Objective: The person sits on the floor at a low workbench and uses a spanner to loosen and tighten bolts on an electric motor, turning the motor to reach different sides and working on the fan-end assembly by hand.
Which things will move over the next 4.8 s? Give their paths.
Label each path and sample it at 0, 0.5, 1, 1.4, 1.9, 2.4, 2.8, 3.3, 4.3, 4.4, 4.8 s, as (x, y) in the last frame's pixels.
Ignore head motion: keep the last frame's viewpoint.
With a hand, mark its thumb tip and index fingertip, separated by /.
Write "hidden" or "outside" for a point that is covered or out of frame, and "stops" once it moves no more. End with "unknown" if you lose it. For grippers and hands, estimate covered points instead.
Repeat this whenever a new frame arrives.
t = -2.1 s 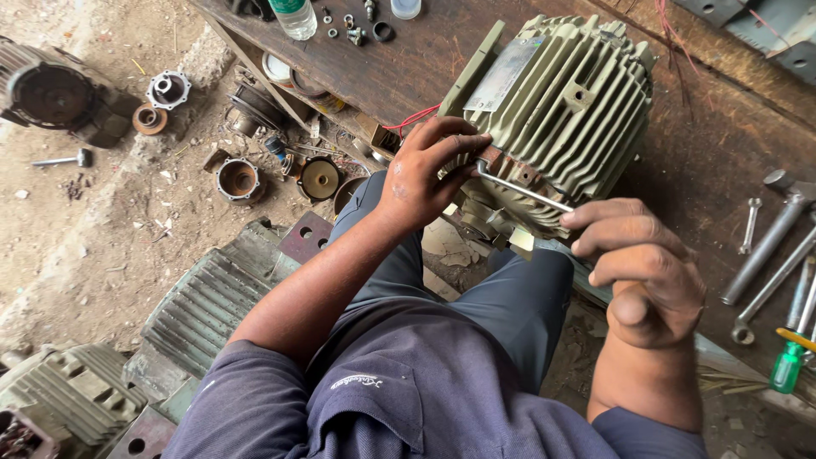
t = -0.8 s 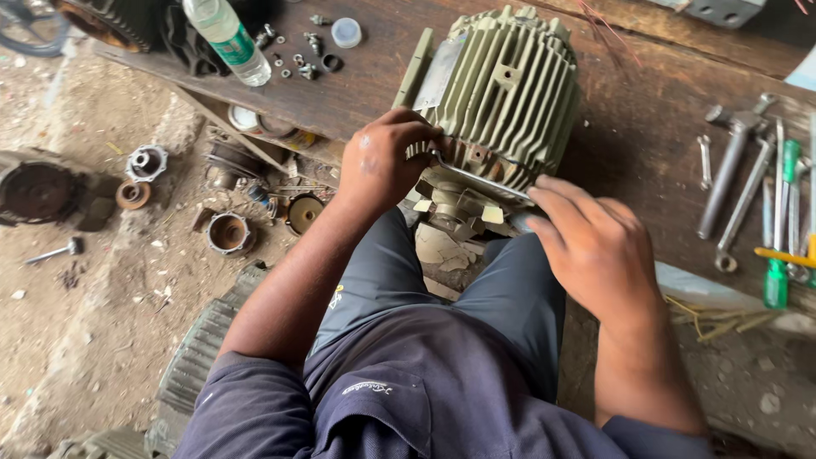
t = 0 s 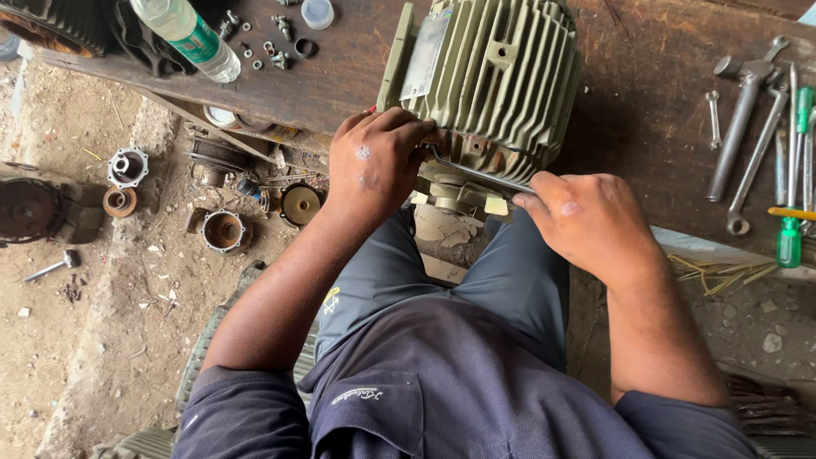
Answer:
long silver ring spanner: (492, 179) (483, 182) (485, 177) (558, 264) (587, 213) (567, 214) (557, 219) (535, 228) (508, 220) (510, 233) (486, 286)
left hand: (433, 150)/(432, 125) (431, 153)/(430, 129) (431, 155)/(429, 135) (484, 231)/(497, 188) (510, 182)/(530, 154) (507, 181)/(522, 162) (510, 185)/(526, 162) (516, 184)/(523, 164) (512, 194)/(526, 166) (509, 218)/(522, 193) (459, 256)/(457, 261)
right hand: (519, 200)/(545, 203) (508, 200)/(535, 206) (510, 193)/(531, 193) (581, 284)/(594, 279) (613, 227)/(631, 225) (581, 231)/(598, 227) (579, 235)/(596, 229) (535, 232)/(546, 226) (495, 226)/(510, 228) (504, 241)/(523, 242) (503, 301)/(514, 295)

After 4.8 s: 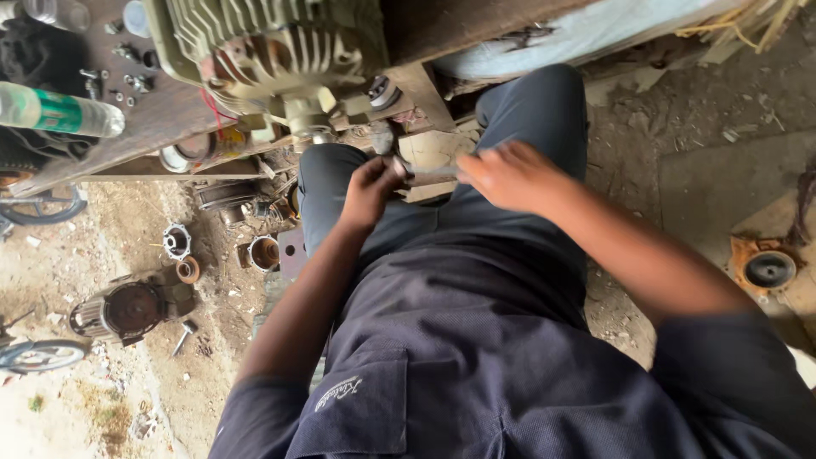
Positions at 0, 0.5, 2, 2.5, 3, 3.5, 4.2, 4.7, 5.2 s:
long silver ring spanner: (441, 171) (398, 110) (432, 112) (440, 111) (448, 130) hidden hidden hidden hidden
left hand: (398, 157)/(405, 163) (364, 101)/(368, 100) (401, 117)/(398, 107) (411, 119)/(421, 112) (436, 136)/(442, 120) (443, 150)/(428, 117) (434, 119)/(433, 106) (446, 128)/(444, 122) (418, 104)/(411, 85)
right hand: (462, 176)/(472, 164) (421, 105)/(425, 96) (445, 118)/(466, 106) (455, 117)/(472, 102) (444, 122)/(456, 111) (420, 152)/(420, 132) (448, 109)/(435, 92) (440, 126)/(431, 116) (411, 110)/(400, 83)

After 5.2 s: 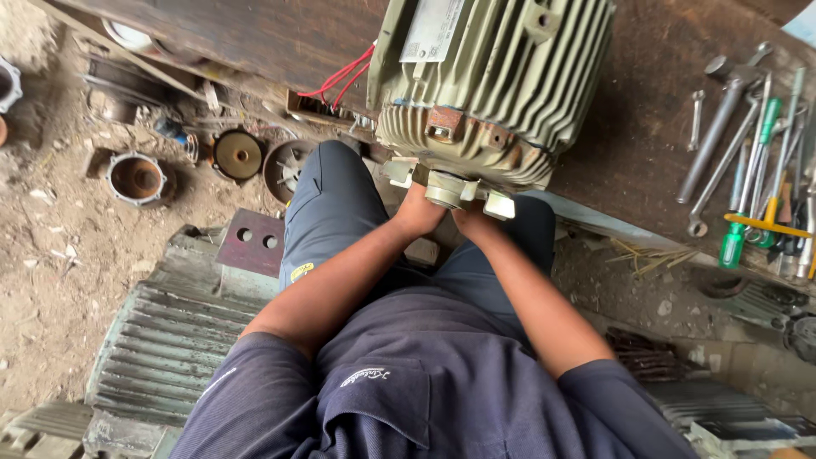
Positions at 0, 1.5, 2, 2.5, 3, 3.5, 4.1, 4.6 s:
long silver ring spanner: hidden (401, 192) (349, 104) (371, 106) (374, 116) (367, 110) (387, 106) (398, 111)
left hand: (456, 189)/(459, 171) (394, 197)/(397, 185) (422, 129)/(423, 132) (445, 130)/(445, 108) (441, 135)/(442, 120) (437, 136)/(438, 121) (427, 133)/(428, 119) (423, 138)/(423, 119)
right hand: (442, 185)/(447, 158) (393, 205)/(396, 185) (306, 83)/(300, 73) (328, 99)/(327, 94) (312, 123)/(316, 109) (294, 111)/(303, 95) (323, 112)/(337, 80) (347, 124)/(349, 98)

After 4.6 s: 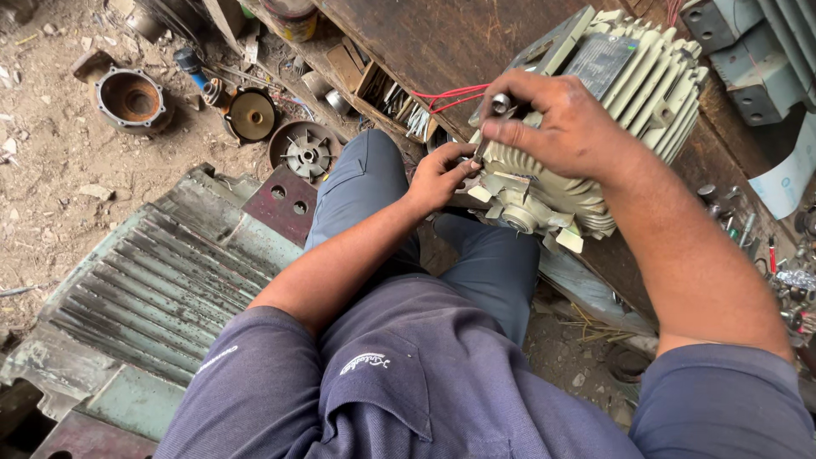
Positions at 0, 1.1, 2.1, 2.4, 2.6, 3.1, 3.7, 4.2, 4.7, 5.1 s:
long silver ring spanner: (487, 135) (623, 146) (562, 121) (575, 125) (581, 129) (619, 178) (621, 196) (619, 200) (633, 207) (681, 280)
left hand: (477, 165)/(480, 149) (547, 170)/(552, 137) (545, 171)/(562, 132) (536, 166)/(544, 137) (533, 166)/(543, 133) (526, 163)/(556, 126) (530, 164)/(556, 125) (532, 167)/(557, 126) (538, 177)/(562, 162) (568, 228)/(608, 200)
right hand: (485, 130)/(488, 110) (687, 129)/(715, 119) (513, 76)/(533, 46) (578, 90)/(594, 82) (605, 100)/(624, 94) (692, 216)/(691, 217) (698, 250)/(692, 250) (701, 257)/(695, 252) (703, 245)/(706, 223) (728, 313)/(737, 298)

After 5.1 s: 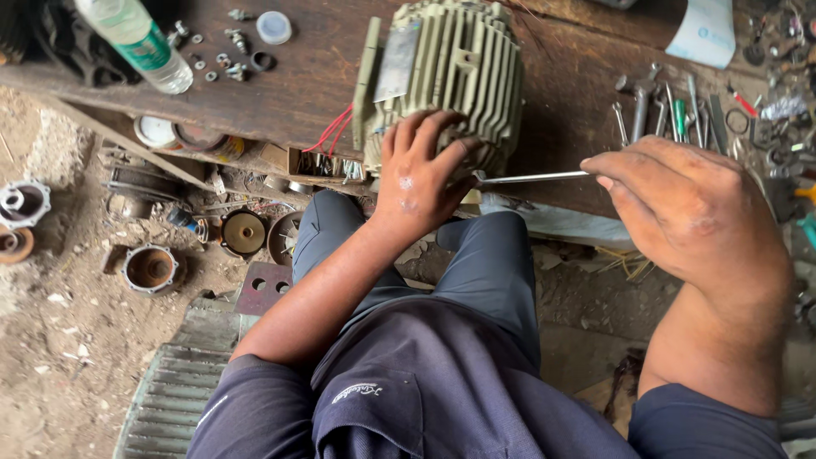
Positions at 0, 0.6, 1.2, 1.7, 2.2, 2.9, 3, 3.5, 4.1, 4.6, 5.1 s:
long silver ring spanner: (548, 176) (553, 200) (520, 194) (512, 204) (467, 211) (467, 259) (458, 241) (435, 219) (437, 208) (451, 229) hidden
left hand: (471, 185)/(478, 144) (472, 179)/(486, 145) (458, 176)/(473, 143) (461, 181)/(477, 148) (452, 187)/(472, 145) (427, 267)/(431, 256) (414, 237)/(416, 237) (410, 197)/(410, 196) (419, 212)/(417, 202) (411, 214)/(413, 206) (419, 222)/(410, 213)
right hand: (607, 181)/(597, 164) (597, 209)/(594, 196) (543, 199)/(556, 204) (531, 215)/(546, 218) (480, 215)/(484, 212) (485, 261)/(494, 255) (474, 253)/(479, 246) (449, 230)/(456, 229) (444, 222)/(456, 214) (452, 238)/(462, 228) (429, 227)/(435, 217)

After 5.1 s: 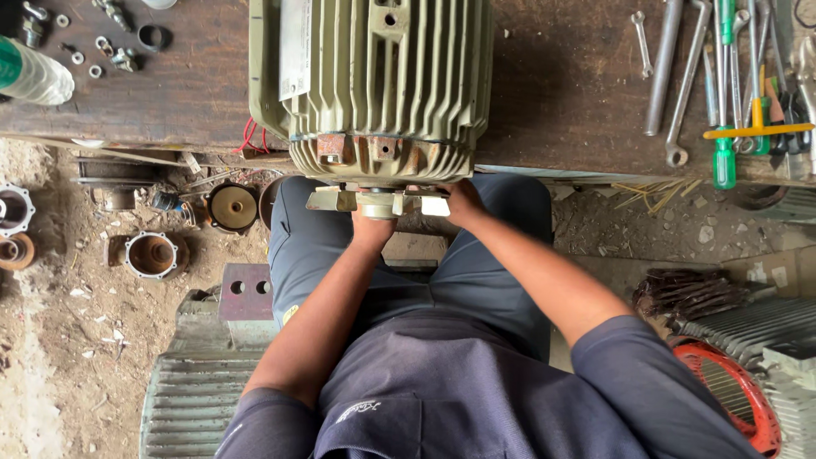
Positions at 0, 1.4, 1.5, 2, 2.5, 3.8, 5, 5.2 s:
long silver ring spanner: hidden hidden hidden (440, 178) (292, 196) (307, 150) (318, 141) (313, 137)
left hand: (405, 192)/(394, 181) (435, 178)/(437, 161) (432, 177)/(433, 160) (439, 178)/(446, 179) (283, 196)/(304, 199) (360, 135)/(364, 161) (380, 132)/(382, 121) (378, 132)/(379, 120)
right hand: (418, 195)/(424, 181) (432, 179)/(434, 167) (422, 179)/(421, 165) (424, 192)/(427, 183) (372, 266)/(371, 246) (231, 186)/(207, 152) (262, 172)/(272, 156) (258, 166)/(267, 149)

